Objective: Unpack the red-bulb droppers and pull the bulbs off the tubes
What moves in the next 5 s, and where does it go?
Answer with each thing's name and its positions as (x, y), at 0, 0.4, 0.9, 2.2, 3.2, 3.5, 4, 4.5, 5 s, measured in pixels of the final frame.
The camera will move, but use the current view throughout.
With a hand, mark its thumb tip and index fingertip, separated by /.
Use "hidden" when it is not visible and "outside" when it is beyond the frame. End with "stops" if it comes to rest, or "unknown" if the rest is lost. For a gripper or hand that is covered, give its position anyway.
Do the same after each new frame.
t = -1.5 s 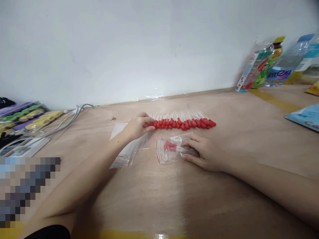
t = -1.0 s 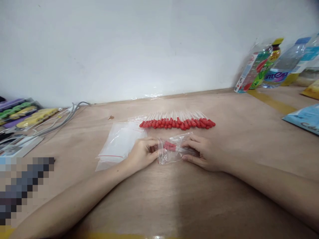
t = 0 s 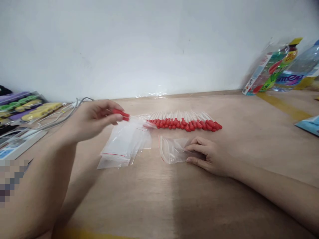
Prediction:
clear zip bag: (176, 150) (178, 151) (178, 151) (165, 168) (129, 125) (131, 123) (127, 127) stops
small bunch of red-bulb droppers: (131, 119) (147, 117) (146, 118) hidden (150, 114) (150, 114) (151, 115) (149, 110) (167, 109)
left hand: (126, 117)/(125, 113) (146, 119)/(148, 117) (145, 128)/(150, 121) (158, 156)/(160, 156) (138, 135)/(138, 127) (138, 123)/(139, 123) (152, 118)/(149, 117) (151, 110)/(149, 111) (170, 116)/(167, 109)
right hand: (189, 160)/(184, 152) (190, 160)/(184, 153) (190, 161)/(184, 153) (198, 171)/(183, 153) (195, 161)/(184, 151) stops

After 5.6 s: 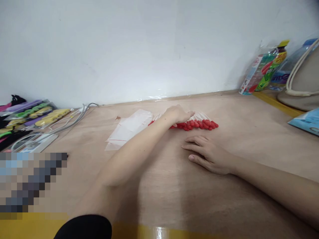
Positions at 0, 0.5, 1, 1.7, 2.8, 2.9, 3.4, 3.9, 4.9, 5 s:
red dropper bulb: hidden hidden hidden (163, 142) (172, 146) (173, 146) (171, 148) (165, 146) (151, 136) (151, 136)
clear dropper tube: hidden hidden hidden (179, 137) (182, 146) (182, 146) (180, 149) (183, 147) (183, 139) (183, 138)
right hand: (191, 158)/(182, 149) (189, 157)/(182, 149) (190, 157)/(182, 149) (192, 147)/(192, 136) (180, 147)/(185, 151) (180, 148)/(187, 153) (182, 149)/(189, 154) (186, 148)/(188, 151) (181, 144)/(180, 138) (178, 147)/(179, 137)

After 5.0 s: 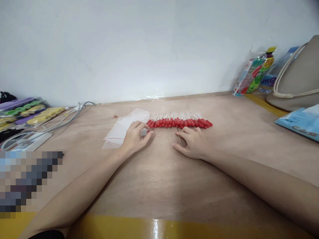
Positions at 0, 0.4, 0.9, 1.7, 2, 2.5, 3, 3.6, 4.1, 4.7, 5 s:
red dropper bulb: hidden hidden (158, 117) (166, 141) (172, 142) (169, 147) (141, 129) (143, 131) (142, 132) hidden hidden
clear dropper tube: hidden hidden (166, 114) (180, 141) (182, 143) (181, 147) (182, 134) (179, 135) stops
left hand: (151, 132)/(150, 130) (162, 125)/(162, 120) (157, 119)/(159, 118) (165, 146)/(169, 140) (173, 145)/(173, 144) (171, 148)/(169, 150) (143, 132)/(147, 127) (148, 129)/(149, 132) (148, 129)/(148, 126) (161, 120)/(162, 119) (157, 125)/(158, 121)
right hand: (175, 145)/(176, 136) (177, 147)/(176, 135) (176, 149)/(172, 140) (178, 143)/(176, 142) (179, 144)/(177, 144) (181, 149)/(176, 147) (189, 135)/(184, 132) (178, 145)/(177, 136) (177, 148)/(176, 136) (178, 145)/(177, 135) (178, 141)/(180, 129)

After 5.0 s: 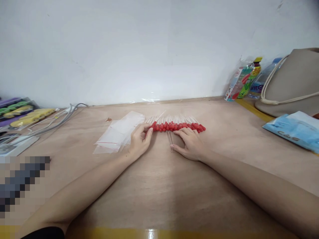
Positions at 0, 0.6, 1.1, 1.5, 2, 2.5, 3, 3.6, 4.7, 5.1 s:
clear dropper tube: (169, 141) (169, 141) (169, 141) (169, 141) (169, 141) (169, 141) (166, 139) (157, 140) stops
clear dropper tube: (171, 141) (171, 141) (171, 141) (171, 141) (171, 141) (171, 141) (168, 139) (159, 140) (157, 142) (157, 142)
red dropper bulb: (154, 125) (156, 139) (158, 145) (160, 149) (155, 148) (134, 134) hidden hidden (132, 140) (132, 140)
clear dropper tube: (160, 118) (171, 132) (176, 143) (174, 149) (173, 148) (176, 136) (170, 138) (161, 140) stops
red dropper bulb: hidden hidden hidden hidden hidden hidden hidden (149, 121) (160, 147) (163, 147)
clear dropper tube: hidden hidden hidden hidden hidden hidden hidden (154, 115) (172, 145) (173, 147)
left hand: (151, 129)/(152, 125) (152, 144)/(157, 141) (160, 149)/(165, 142) (164, 150)/(165, 150) (157, 147)/(160, 148) (139, 136)/(139, 131) (150, 134)/(150, 129) (149, 125)/(151, 122) (151, 152)/(160, 147) (163, 151)/(165, 147)
right hand: (172, 145)/(174, 134) (176, 142)/(177, 129) (172, 145)/(169, 142) (172, 150)/(171, 151) (177, 148)/(172, 147) (182, 140)/(179, 141) (168, 147)/(166, 145) (157, 153)/(155, 149) (171, 148)/(168, 143) (169, 150)/(168, 149)

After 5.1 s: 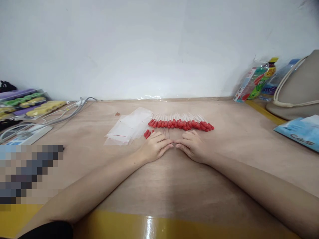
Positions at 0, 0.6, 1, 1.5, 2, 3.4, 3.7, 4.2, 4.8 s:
red dropper bulb: (171, 143) (169, 147) (150, 122) (139, 123) hidden hidden hidden hidden hidden
clear dropper tube: (181, 143) (181, 147) (183, 139) (176, 132) (172, 137) stops
left hand: (172, 146)/(173, 142) (170, 149)/(171, 147) (153, 126)/(153, 119) (144, 126)/(142, 123) (152, 123)/(151, 123) (171, 144)/(174, 137) (170, 145)/(171, 144) (169, 147)/(170, 146) (168, 149)/(168, 150)
right hand: (177, 146)/(176, 145) (182, 150)/(178, 148) (185, 140)/(181, 137) (179, 136)/(175, 135) (166, 145)/(169, 138) (177, 143)/(171, 139) (178, 146)/(172, 143) (179, 148)/(172, 144) (179, 150)/(173, 146)

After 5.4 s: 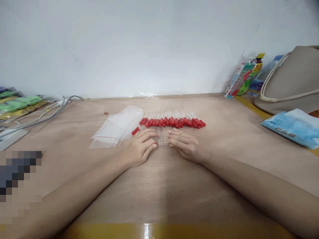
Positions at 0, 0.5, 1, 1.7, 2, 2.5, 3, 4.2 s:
red dropper bulb: (155, 144) (134, 120) (137, 129) hidden hidden hidden hidden hidden
clear dropper tube: (169, 144) (171, 131) (165, 136) stops
red dropper bulb: hidden hidden hidden (142, 126) (156, 138) (161, 141) (160, 144) (133, 122)
clear dropper tube: hidden hidden hidden (156, 124) (169, 136) (170, 141) (169, 145) (167, 135)
left hand: (155, 145)/(156, 147) (133, 123)/(136, 118) (145, 128)/(141, 126) (146, 128)/(143, 130) (153, 139)/(151, 137) (162, 143)/(164, 141) (161, 147)/(161, 146) (137, 123)/(136, 123)
right hand: (174, 145)/(166, 143) (176, 134)/(172, 132) (164, 142)/(166, 137) (170, 137)/(167, 124) (167, 140)/(163, 131) (167, 143)/(166, 143) (170, 146)/(165, 147) (167, 141)/(166, 137)

